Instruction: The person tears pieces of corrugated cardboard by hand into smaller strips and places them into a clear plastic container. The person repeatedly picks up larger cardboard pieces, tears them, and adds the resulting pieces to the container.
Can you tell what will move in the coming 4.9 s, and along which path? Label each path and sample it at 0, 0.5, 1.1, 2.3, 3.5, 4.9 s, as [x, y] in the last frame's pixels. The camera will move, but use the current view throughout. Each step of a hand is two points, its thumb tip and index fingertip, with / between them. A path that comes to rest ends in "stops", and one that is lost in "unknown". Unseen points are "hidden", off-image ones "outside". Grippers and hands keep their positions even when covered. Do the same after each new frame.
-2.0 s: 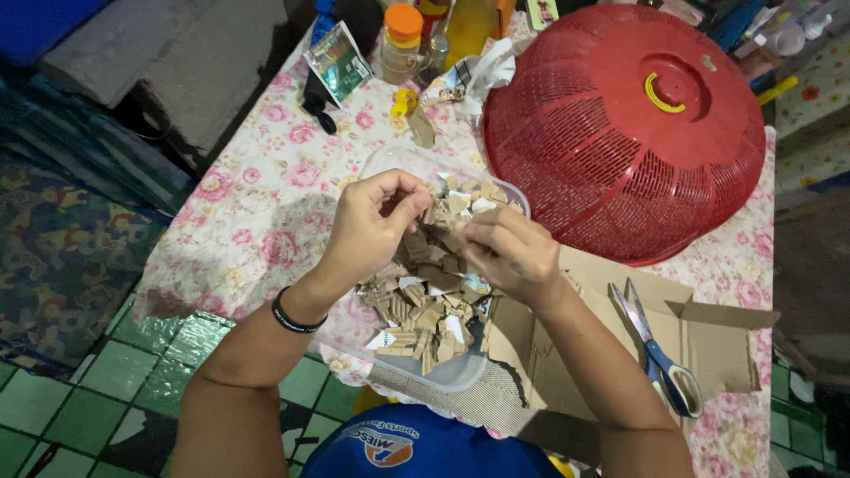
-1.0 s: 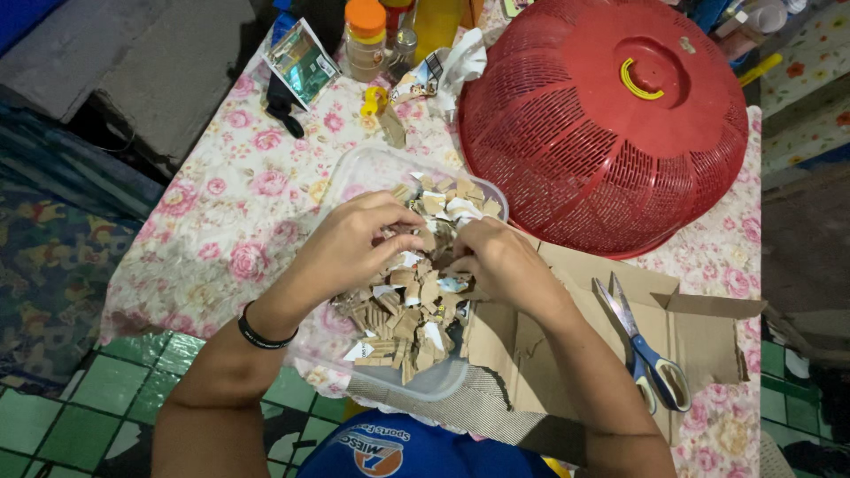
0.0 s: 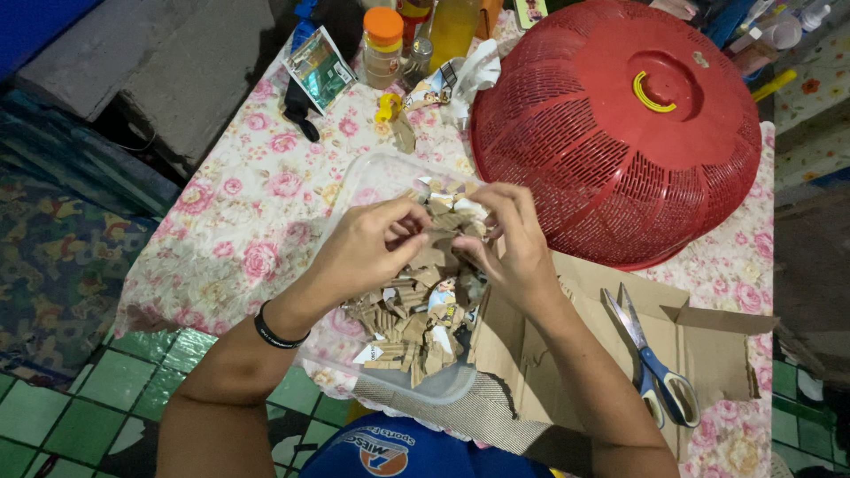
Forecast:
square corrugated cardboard scrap: [445, 242] [445, 256] [442, 246] [474, 268] hidden hidden
flat torn brown cardboard piece: hidden hidden hidden hidden [513, 265] [475, 326]
left hand: [423, 238]/[423, 223] [439, 261]/[447, 229] [428, 248]/[429, 240] [401, 206]/[401, 204] [437, 265]/[447, 228] [323, 143]/[333, 138]
right hand: [454, 242]/[474, 196] [468, 255]/[461, 247] [449, 255]/[452, 245] [475, 272]/[472, 272] [551, 241]/[559, 233] [465, 333]/[464, 338]

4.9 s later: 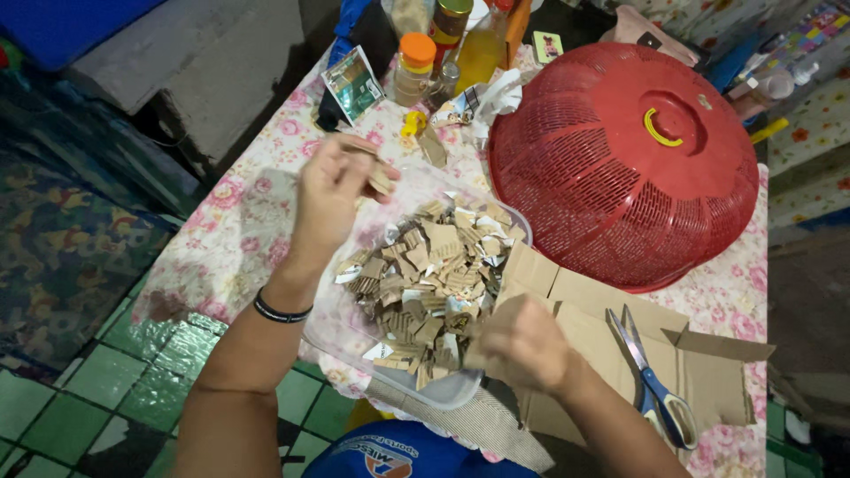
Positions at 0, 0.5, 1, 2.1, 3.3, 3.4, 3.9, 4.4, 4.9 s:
flat torn brown cardboard piece: [497, 332] [494, 289] [456, 245] [471, 265] [438, 286] hidden hidden hidden hidden
narrow corrugated cardboard strip: hidden hidden hidden hidden hidden [405, 181] [439, 215] [461, 206] hidden
left hand: [367, 152]/[377, 149] [440, 231]/[429, 224] [436, 248]/[434, 259] [454, 283]/[478, 260] [404, 187]/[411, 193] [400, 178]/[411, 183] [438, 223]/[439, 204] [449, 246]/[453, 229] [427, 231]/[424, 227]
right hand: [485, 338]/[486, 342] [505, 238]/[502, 241] [449, 253]/[457, 245] [516, 263]/[500, 253] [444, 288]/[447, 283] [469, 265]/[461, 254] [446, 241]/[461, 219] [473, 221]/[470, 239] [438, 267]/[451, 277]

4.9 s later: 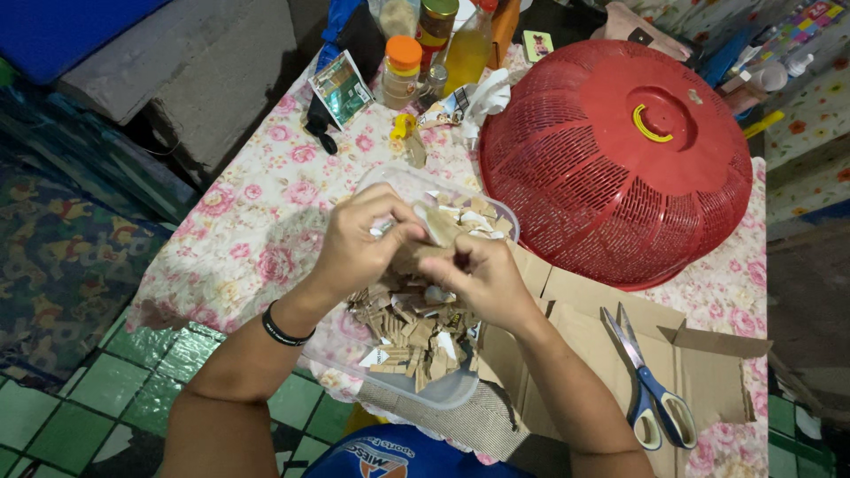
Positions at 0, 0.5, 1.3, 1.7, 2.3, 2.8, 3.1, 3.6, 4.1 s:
ridged cardboard piece: [436, 250] [444, 254] [436, 243] [453, 295] [430, 240] [448, 262] hidden hidden hidden
left hand: [415, 232]/[411, 229] [423, 228]/[430, 223] [429, 250]/[426, 255] [387, 186]/[397, 195] [422, 242]/[419, 237] [404, 210]/[410, 210] [420, 234]/[407, 224] [428, 259]/[427, 232] [416, 238]/[421, 238]
right hand: [429, 268]/[442, 277] [458, 273]/[453, 262] [436, 265]/[446, 268] [448, 290]/[457, 281] [436, 249]/[436, 240] [459, 255]/[457, 252] [430, 275]/[430, 253] [442, 255]/[444, 246] [431, 256]/[438, 251]

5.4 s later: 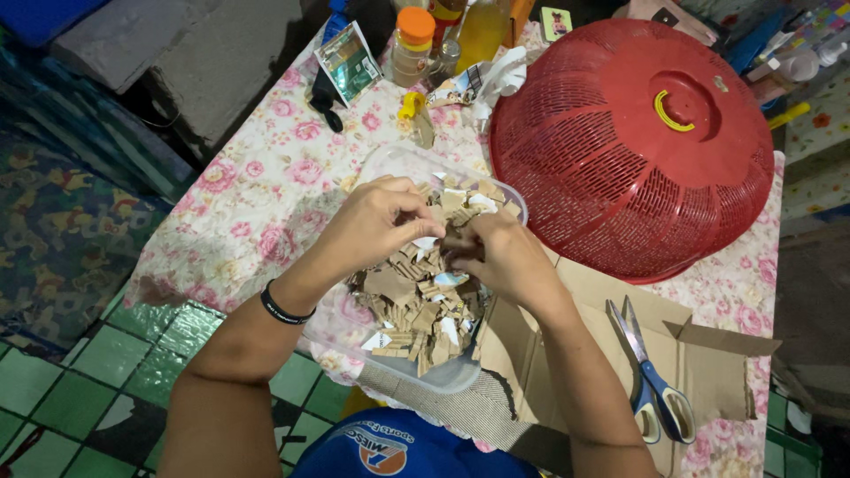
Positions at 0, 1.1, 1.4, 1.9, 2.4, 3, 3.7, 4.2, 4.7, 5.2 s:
small torn cardboard strip: hidden hidden [456, 250] [435, 213] [440, 244] hidden hidden hidden hidden hidden
left hand: [440, 233]/[431, 221] [430, 222]/[438, 224] [424, 239]/[429, 220] [430, 215]/[434, 203] [408, 180]/[408, 184] [424, 203]/[427, 193] [435, 220]/[434, 219] [441, 241]/[451, 205] [486, 314]/[502, 288] [560, 362]/[581, 313]
right hand: [458, 267]/[471, 243] [474, 230]/[480, 213] [467, 255]/[479, 228] [436, 230]/[444, 209] [449, 233]/[447, 241] [393, 302]/[391, 288] [437, 244]/[445, 243] [484, 269]/[478, 223] outside outside

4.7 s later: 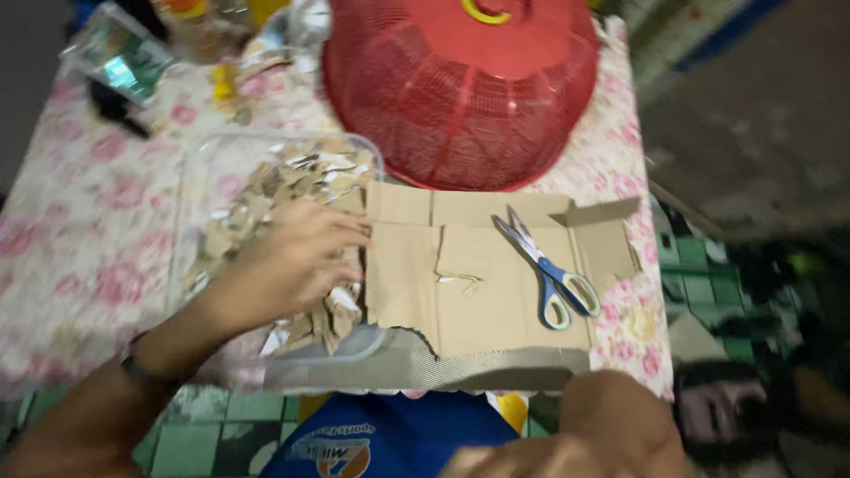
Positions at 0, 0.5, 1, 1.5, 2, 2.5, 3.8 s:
large torn cardboard flap: [465, 252] [465, 252] [460, 252] [454, 259] [451, 217] [332, 200] [271, 190]
left hand: [354, 279]/[360, 248] [465, 296]/[468, 243] [455, 290]/[464, 228] [445, 274]/[455, 227] [433, 204]/[456, 175] [312, 198]/[320, 169] [270, 174]/[273, 182]
right hand: [544, 427]/[512, 414] [633, 442]/[611, 426] [493, 318]/[481, 300] [475, 298]/[474, 290] [384, 310]/[365, 283] [447, 360]/[431, 318] [265, 202]/[274, 195]

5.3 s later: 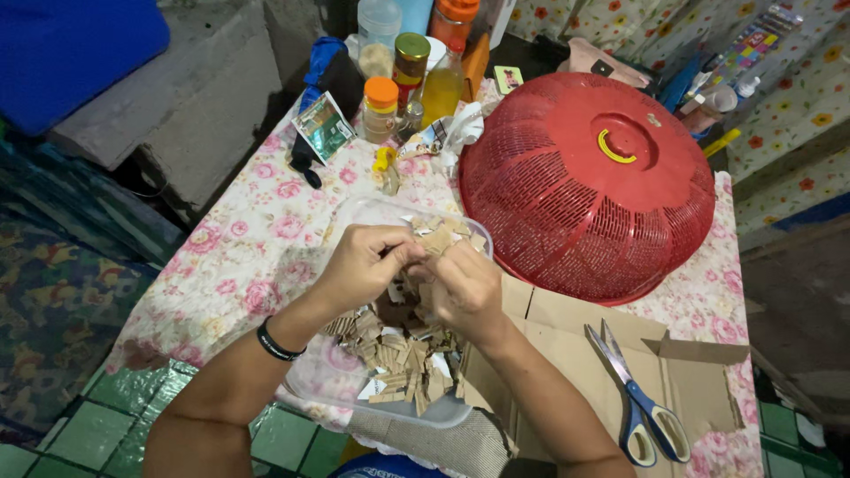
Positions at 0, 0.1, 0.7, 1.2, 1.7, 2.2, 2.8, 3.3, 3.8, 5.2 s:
large torn cardboard flap: [428, 252] [425, 255] [437, 253] [426, 245] [401, 316] [424, 253] [424, 246] [416, 275] [427, 307] hidden
left hand: [416, 247]/[416, 253] [419, 248]/[417, 259] [424, 287]/[427, 239] [418, 245]/[413, 241] [388, 222]/[390, 219] [399, 224]/[426, 238] [412, 247]/[417, 240] [415, 251]/[417, 253] [366, 193]/[369, 190] [371, 202]/[372, 198]
right hand: [420, 270]/[427, 268] [418, 270]/[426, 273] [449, 241]/[453, 228] [428, 252]/[436, 239] [401, 318]/[405, 317] [441, 263]/[437, 264] [423, 249]/[430, 239] [418, 281]/[422, 282] [419, 293]/[434, 295] [410, 304]/[406, 299]

